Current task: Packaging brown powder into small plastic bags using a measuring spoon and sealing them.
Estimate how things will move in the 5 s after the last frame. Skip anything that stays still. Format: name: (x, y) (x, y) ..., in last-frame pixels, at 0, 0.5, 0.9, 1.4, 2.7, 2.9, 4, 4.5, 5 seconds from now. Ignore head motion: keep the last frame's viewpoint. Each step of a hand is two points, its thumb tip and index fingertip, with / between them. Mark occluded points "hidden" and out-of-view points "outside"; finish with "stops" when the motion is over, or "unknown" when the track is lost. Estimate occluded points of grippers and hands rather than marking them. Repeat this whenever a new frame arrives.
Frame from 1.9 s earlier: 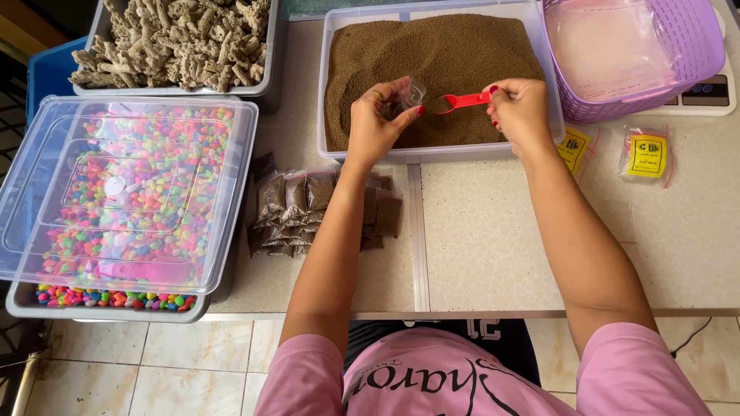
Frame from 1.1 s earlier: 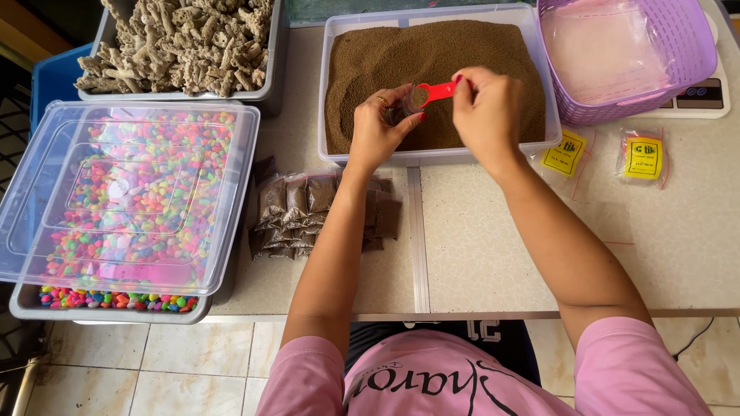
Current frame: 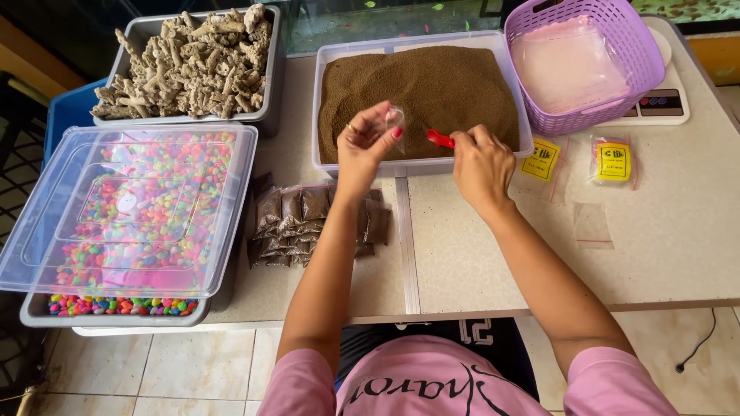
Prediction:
small clear zip bag: (390, 124) (418, 174) (420, 182) (426, 182) (424, 192) (424, 192) (435, 190) (437, 195) (398, 190)
left hand: (405, 130)/(392, 106) (434, 178)/(411, 157) (417, 171)/(415, 169) (419, 172)/(419, 172) (423, 180)/(420, 185) (423, 179)/(421, 184) (440, 200)/(433, 189) (444, 206)/(438, 197) (406, 199)/(396, 196)
right hand: (458, 143)/(454, 139) (418, 186)/(422, 160) (423, 184)/(423, 167) (435, 170)/(434, 171) (425, 178)/(427, 182) (424, 181)/(426, 175) (431, 174)/(430, 175) (432, 176)/(432, 179) (457, 159)/(457, 158)

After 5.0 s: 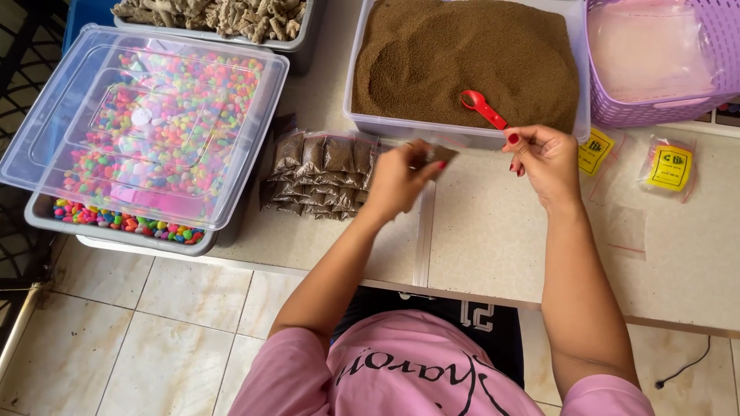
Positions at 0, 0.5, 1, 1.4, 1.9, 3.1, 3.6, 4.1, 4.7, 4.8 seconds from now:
small clear zip bag: (435, 155) (388, 162) stops
small clear zip bag: (626, 233) (626, 233) (626, 233) (636, 218) (563, 185) (471, 153) (474, 160) (478, 158) (472, 161) (466, 157)
left hand: (443, 166)/(432, 161) (398, 173)/(383, 133) (429, 193)/(408, 155) (432, 184)/(429, 155) (478, 165)/(475, 180) (473, 156)/(468, 154) (466, 142)/(467, 142) (473, 156)/(471, 158) (478, 156)/(473, 154) (476, 155)/(467, 157)
right hand: (509, 132)/(507, 131) (481, 154)/(481, 151) (498, 151)/(494, 147) (611, 216)/(651, 204) (567, 171)/(571, 165) (477, 148)/(479, 146) (472, 157)/(483, 159) (474, 151)/(487, 159) (478, 145)/(477, 142) (471, 151)/(474, 140)

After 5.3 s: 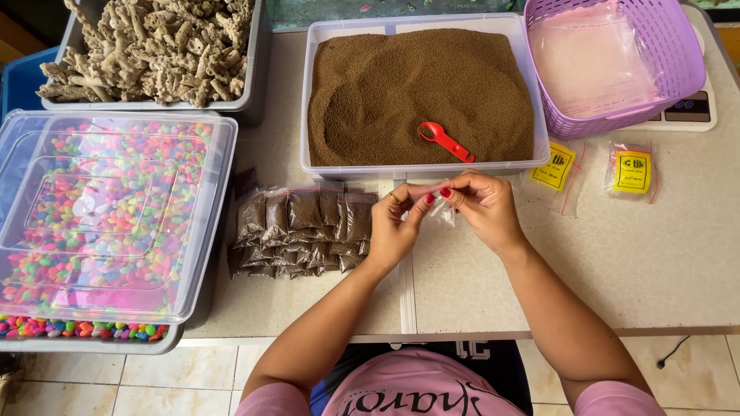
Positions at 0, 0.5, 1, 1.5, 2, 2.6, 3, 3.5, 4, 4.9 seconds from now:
small clear zip bag: (441, 205) (432, 204) (435, 212) (434, 215) (440, 216) (432, 211) (423, 209) (430, 213) (435, 214) (440, 203)
left hand: (436, 196)/(436, 189) (427, 190)/(430, 189) (429, 193)/(429, 190) (435, 196)/(427, 198) (440, 207)/(429, 200) (432, 195)/(430, 196) (444, 215)/(437, 188) (442, 216)/(433, 206) (440, 210)/(439, 195) (449, 221)/(440, 190)
right hand: (441, 190)/(442, 188) (430, 203)/(442, 205) (432, 199)/(436, 199) (432, 200)/(431, 195) (435, 199)/(447, 200) (436, 199)/(435, 204) (438, 216)/(444, 212) (439, 219)/(439, 213) (444, 208)/(445, 203) (438, 200)/(445, 194)

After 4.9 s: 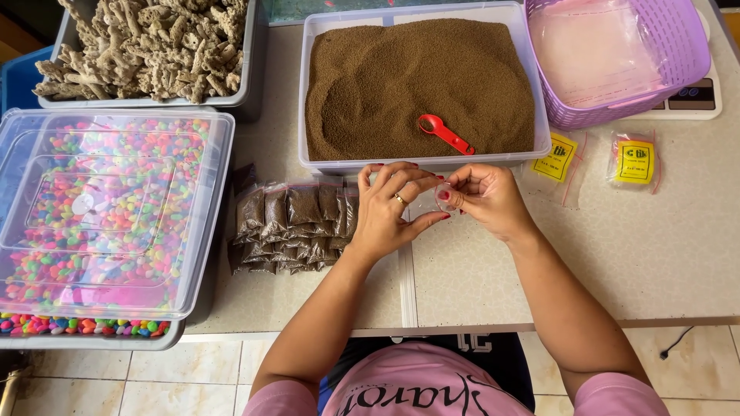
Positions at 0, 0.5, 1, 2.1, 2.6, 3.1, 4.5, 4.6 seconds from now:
red measuring spoon: (446, 134) (444, 136) (440, 133) (420, 95) (435, 113) (451, 98) (418, 110) (418, 110)
small clear zip bag: (439, 196) (407, 184) (359, 164) (348, 159) (374, 121) (387, 120) stops
left hand: (448, 214)/(439, 183) (428, 199)/(409, 168) (385, 173)/(353, 145) (372, 168)/(345, 145) (400, 131)/(372, 99) (408, 133)/(389, 102) (410, 134)/(392, 108) (410, 134)/(391, 109)
right hand: (438, 193)/(445, 187) (468, 153)/(469, 150) (457, 144)/(459, 142) (426, 98)/(420, 92) (447, 104)/(440, 106) (484, 82)/(472, 83) (438, 97)/(431, 100) (439, 95)/(432, 98)

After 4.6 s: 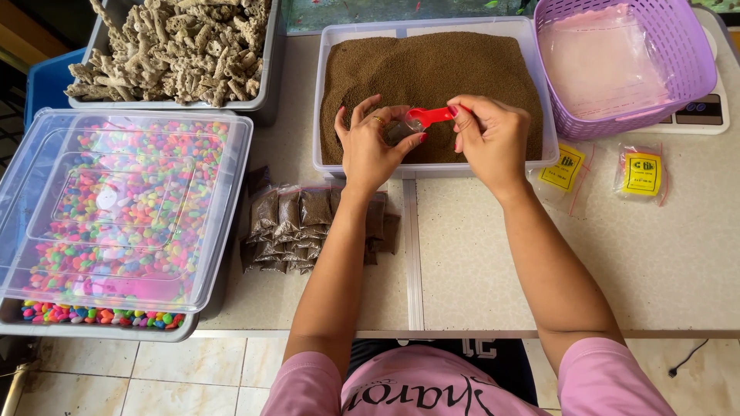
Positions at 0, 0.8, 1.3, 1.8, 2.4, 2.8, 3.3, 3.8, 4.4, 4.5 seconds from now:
red measuring spoon: (435, 116) (454, 120) (462, 116) (468, 104) (442, 115) (430, 117) (481, 90) (458, 122) (467, 115) (468, 113)
small clear zip bag: (402, 128) (396, 117) (399, 121) (402, 122) (402, 125) (402, 128) (400, 110) (399, 112) (402, 117) (403, 117)
left hand: (425, 139)/(407, 115) (417, 127)/(397, 103) (419, 133)/(399, 104) (420, 136)/(403, 107) (421, 140)/(407, 112) (421, 138)/(406, 111) (418, 120)/(403, 103) (417, 121)/(399, 103) (419, 130)/(400, 107) (420, 130)/(402, 108)
right hand: (455, 103)/(448, 105) (468, 104)/(462, 109) (491, 103)/(480, 106) (503, 92)/(493, 92) (467, 103)/(458, 104) (451, 109)/(443, 110) (513, 77)/(502, 78) (474, 107)/(467, 111) (498, 100)/(489, 102) (502, 97)/(492, 100)

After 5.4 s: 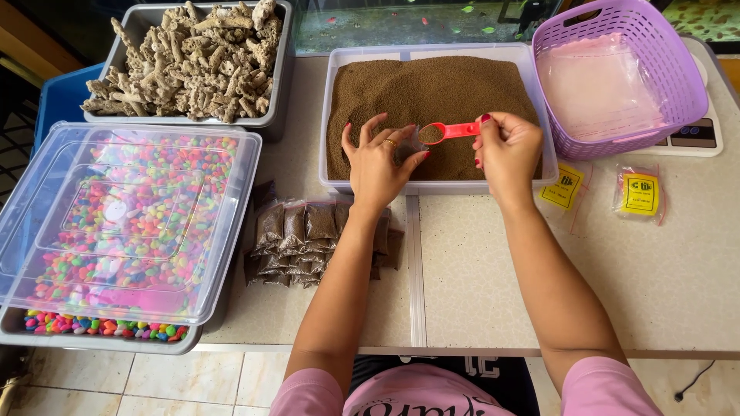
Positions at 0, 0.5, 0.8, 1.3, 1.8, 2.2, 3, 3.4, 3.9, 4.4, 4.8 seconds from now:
red measuring spoon: (454, 131) (435, 138) (438, 128) (463, 128) (452, 146) (465, 124) (429, 137) (457, 123) (454, 166) stops
small clear zip bag: (410, 144) (410, 145) (408, 141) (400, 128) (405, 134) (407, 138) (408, 143) (405, 142) (405, 163) (428, 202) (431, 201)
left hand: (427, 155)/(412, 131) (425, 156)/(412, 131) (424, 152)/(409, 131) (415, 137)/(402, 121) (419, 146)/(405, 123) (421, 151)/(407, 127) (424, 155)/(410, 129) (422, 152)/(406, 132) (436, 163)/(419, 147) (448, 220)/(428, 196) (427, 188)/(423, 188)
right hand: (486, 120)/(476, 117) (452, 132)/(446, 129) (459, 127)/(453, 123) (486, 116)/(478, 116) (468, 135)/(460, 138) (499, 116)/(490, 114) (445, 135)/(441, 131) (479, 119)/(474, 109) (471, 159)/(465, 159) (444, 193)/(442, 191) (442, 191)/(444, 192)

